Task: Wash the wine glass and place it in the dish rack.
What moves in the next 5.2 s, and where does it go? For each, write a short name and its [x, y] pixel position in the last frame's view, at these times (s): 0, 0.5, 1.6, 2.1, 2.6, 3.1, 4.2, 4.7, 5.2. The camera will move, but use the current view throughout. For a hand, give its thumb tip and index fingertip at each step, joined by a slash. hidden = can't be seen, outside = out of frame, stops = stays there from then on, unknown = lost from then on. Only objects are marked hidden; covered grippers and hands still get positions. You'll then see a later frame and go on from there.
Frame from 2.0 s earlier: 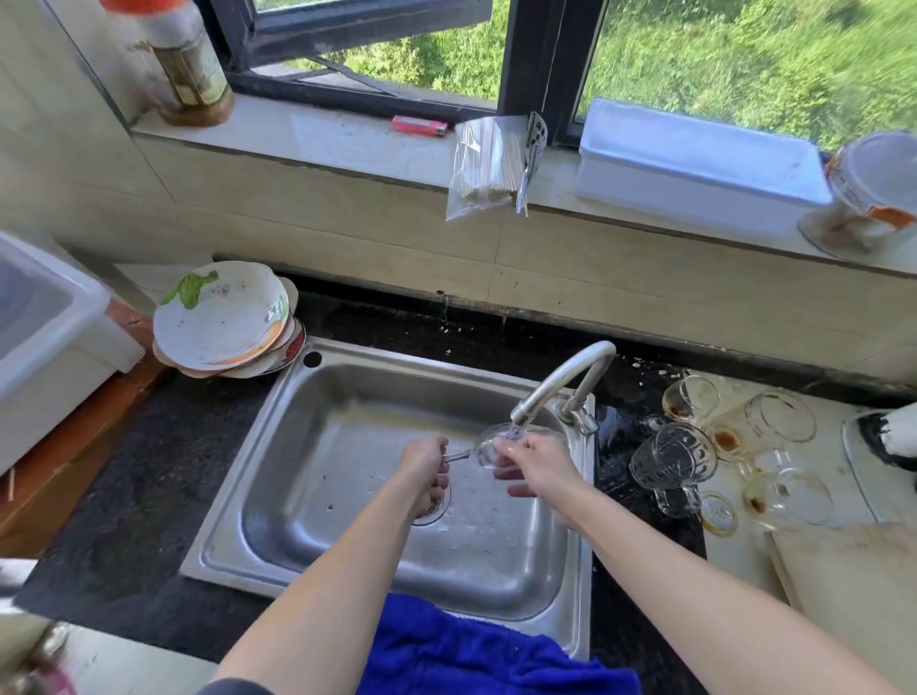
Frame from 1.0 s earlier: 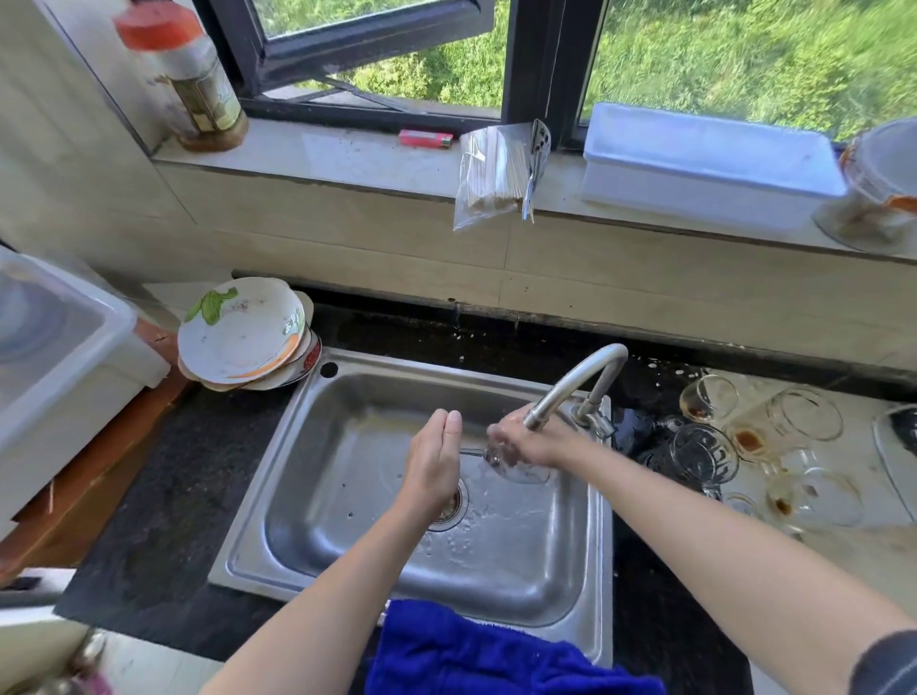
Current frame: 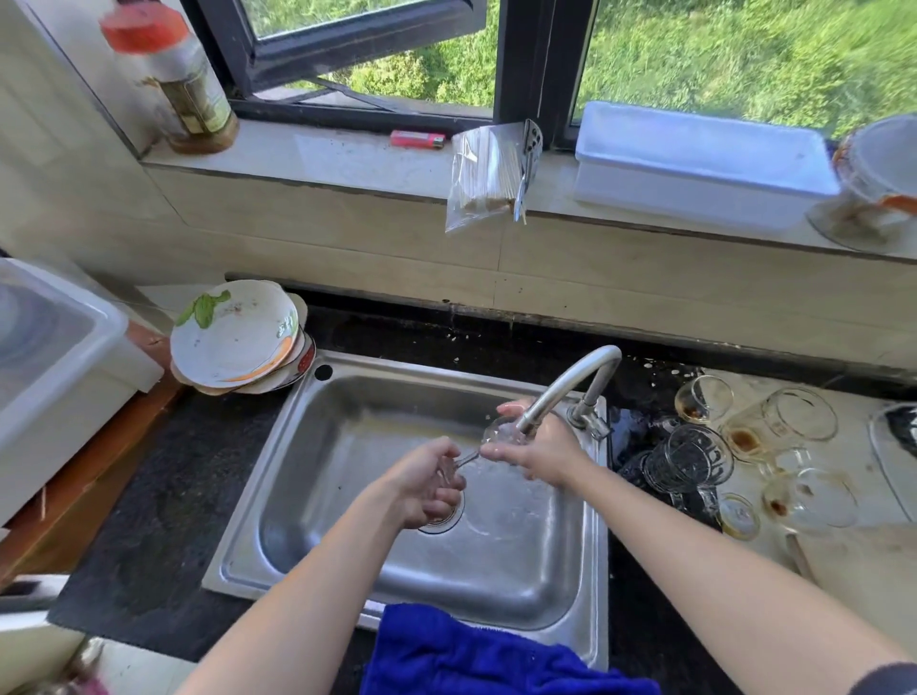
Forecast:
clear wine glass: [493, 441] [550, 451] [546, 448] [493, 414] [553, 459] outside hidden hidden hidden
left hand: [459, 459]/[453, 467] [523, 444]/[520, 430] [535, 426]/[550, 427] [428, 410]/[435, 417] [487, 449]/[485, 457] [769, 573]/[748, 571] unknown
right hand: [481, 441]/[496, 411] [544, 471]/[549, 433] [538, 493]/[536, 467] [468, 415]/[484, 445] [537, 449]/[537, 486] outside/[892, 694] unknown

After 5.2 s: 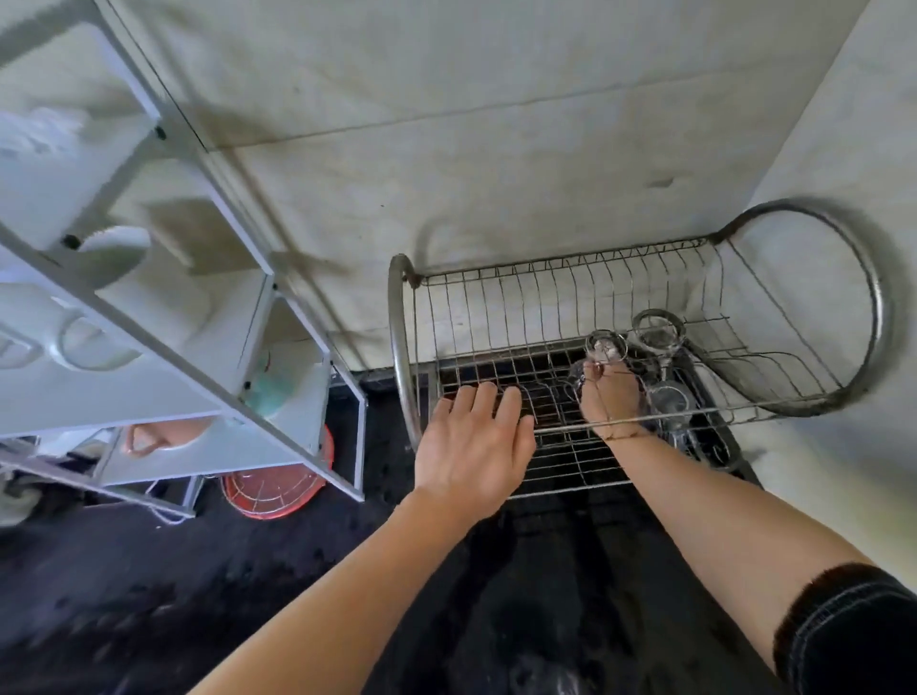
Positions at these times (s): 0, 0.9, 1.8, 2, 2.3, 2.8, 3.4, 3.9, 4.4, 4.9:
clear wine glass: [599, 365] [588, 382] hidden hidden hidden hidden hidden hidden hidden hidden
left hand: [520, 412]/[502, 412] [402, 568]/[406, 555] outside outside outside outside outside outside outside outside
right hand: [591, 364]/[592, 375] [516, 502]/[517, 494] outside outside outside outside unknown

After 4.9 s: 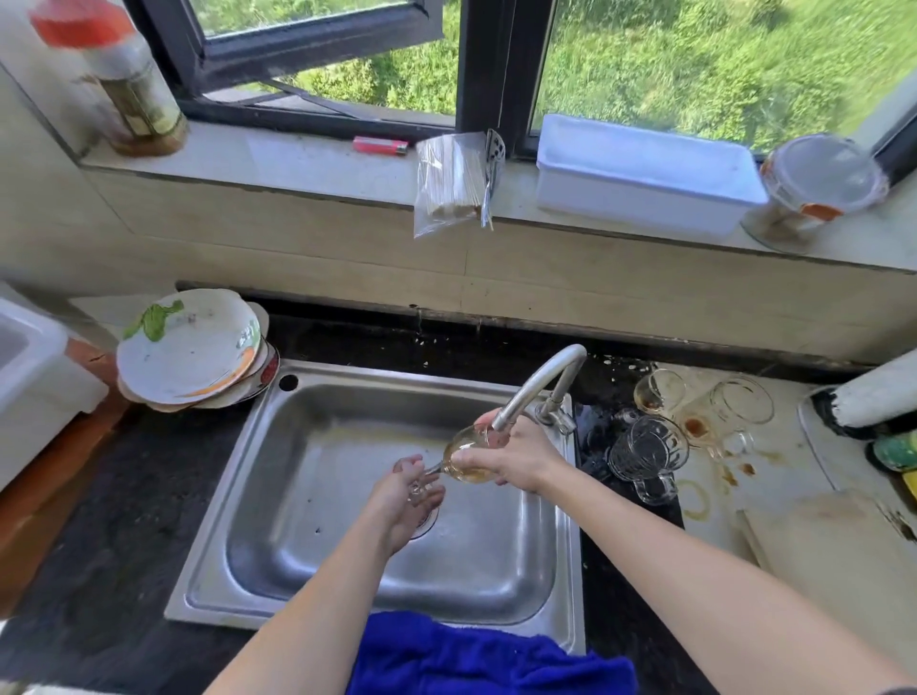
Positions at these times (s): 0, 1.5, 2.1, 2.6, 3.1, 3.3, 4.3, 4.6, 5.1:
clear wine glass: [458, 461] [468, 458] [454, 449] [461, 452] [474, 440] [470, 443] [449, 455] [457, 441] [452, 443]
left hand: [424, 468]/[425, 467] [434, 468]/[437, 478] [419, 413]/[409, 410] [430, 460]/[430, 470] [441, 416]/[447, 422] [439, 419]/[444, 427] [421, 440]/[416, 448] [428, 430]/[423, 423] [425, 417]/[420, 428]
right hand: [452, 458]/[472, 428] [462, 449]/[481, 425] [472, 435]/[482, 443] [469, 452]/[471, 465] [494, 469]/[477, 451] [491, 478]/[471, 462] [465, 487]/[448, 476] [448, 456]/[442, 448] [485, 482]/[460, 467]

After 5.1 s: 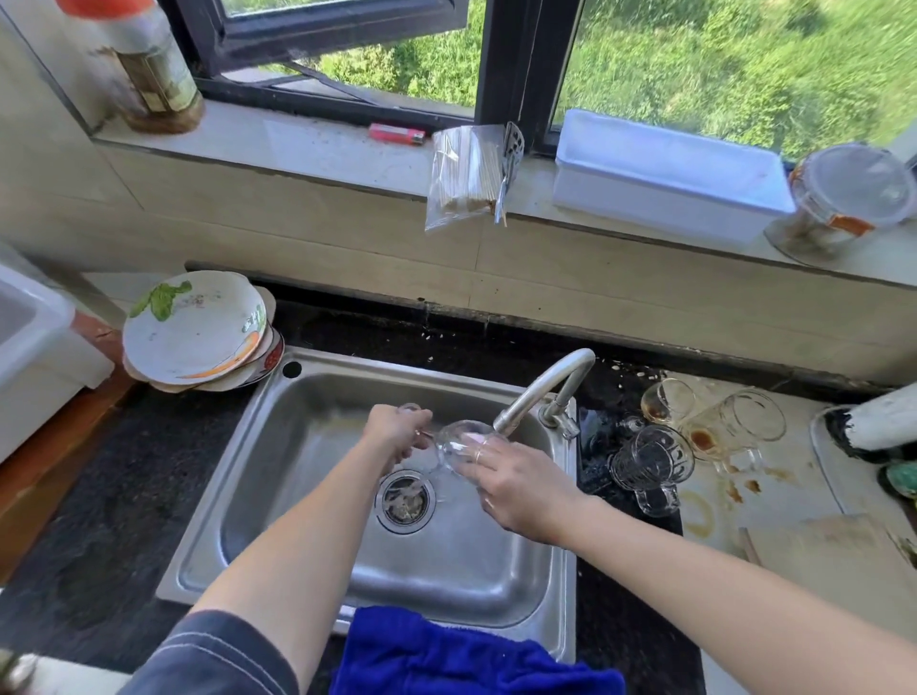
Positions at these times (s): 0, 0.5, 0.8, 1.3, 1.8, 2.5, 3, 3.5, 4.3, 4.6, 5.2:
clear wine glass: [453, 441] [459, 450] [461, 442] [446, 453] [452, 454] [452, 454] [462, 454] [468, 432] [479, 444] [490, 440] [475, 448]
left hand: [426, 413]/[421, 424] [418, 431]/[414, 447] [423, 428]/[423, 422] [418, 435]/[418, 441] [403, 444]/[402, 453] [407, 436]/[395, 442] [397, 441]/[396, 450] [413, 462]/[413, 473] [425, 461]/[424, 458] [431, 447]/[429, 453] [425, 424]/[429, 428]
right hand: [483, 484]/[459, 467] [482, 492]/[473, 479] [474, 431]/[463, 452] [480, 496]/[459, 483] [475, 460]/[480, 478] [463, 416]/[470, 445] [457, 417]/[453, 438] [509, 397]/[496, 402] [494, 424]/[499, 418] [516, 414]/[513, 432] [492, 431]/[487, 433]

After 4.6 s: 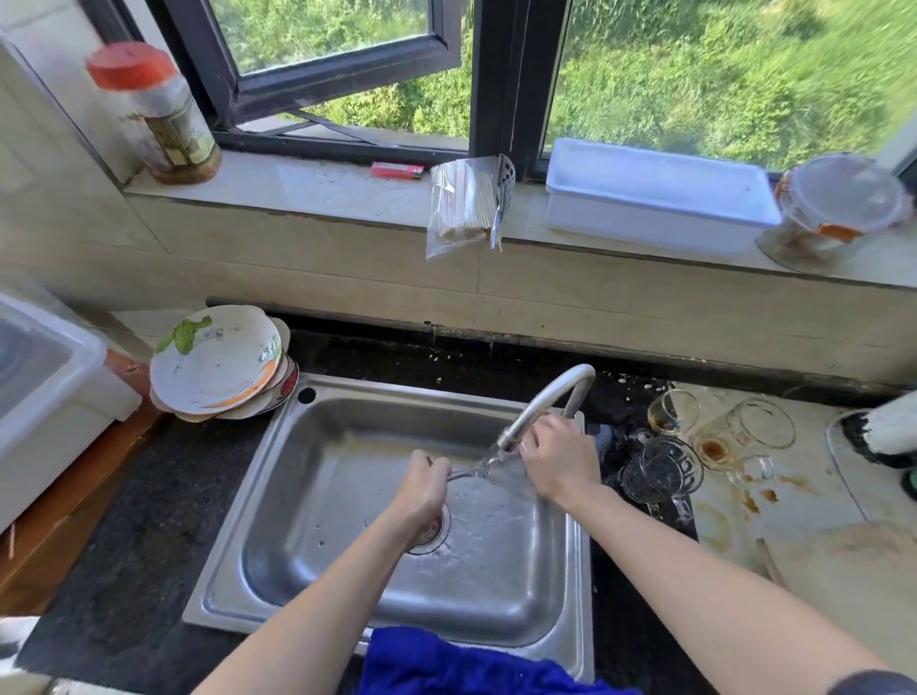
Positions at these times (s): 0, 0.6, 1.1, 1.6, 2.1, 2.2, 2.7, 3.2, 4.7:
clear wine glass: [497, 457] [482, 466] [511, 473] [530, 496] [549, 492] [556, 487] [523, 452] [498, 454] outside
left hand: [440, 465]/[438, 471] [433, 444]/[437, 447] [497, 454]/[499, 453] [508, 454]/[515, 451] [495, 448]/[509, 462] [502, 452]/[523, 459] [520, 439]/[534, 437] [493, 429]/[498, 426] outside
right hand: [521, 430]/[520, 448] [498, 448]/[493, 450] [503, 499]/[518, 444] [529, 523]/[535, 463] [546, 519]/[556, 458] [556, 503]/[572, 456] [558, 487]/[549, 487] [499, 496]/[506, 493] outside

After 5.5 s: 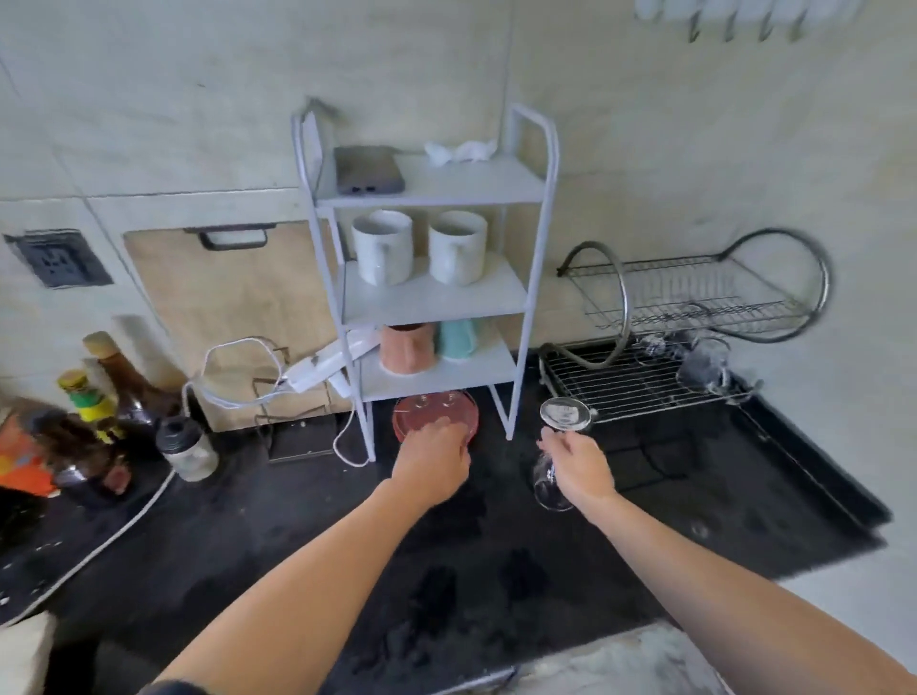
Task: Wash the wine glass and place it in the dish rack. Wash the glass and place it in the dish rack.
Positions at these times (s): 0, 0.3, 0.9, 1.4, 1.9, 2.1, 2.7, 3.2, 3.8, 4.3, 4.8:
clear wine glass: [556, 461] [670, 446] [686, 347] [677, 346] [678, 350] [678, 350] hidden hidden hidden hidden hidden
left hand: [462, 444]/[460, 441] [571, 377]/[571, 380] [621, 315]/[624, 289] [631, 310]/[630, 297] [564, 399]/[555, 402] [456, 486]/[446, 489] outside outside unknown
right hand: [546, 427]/[539, 451] [677, 411]/[661, 428] [685, 353]/[679, 360] [671, 357]/[674, 359] [643, 412]/[639, 424] [563, 461]/[558, 466] [142, 681]/[141, 659] outside outside unknown

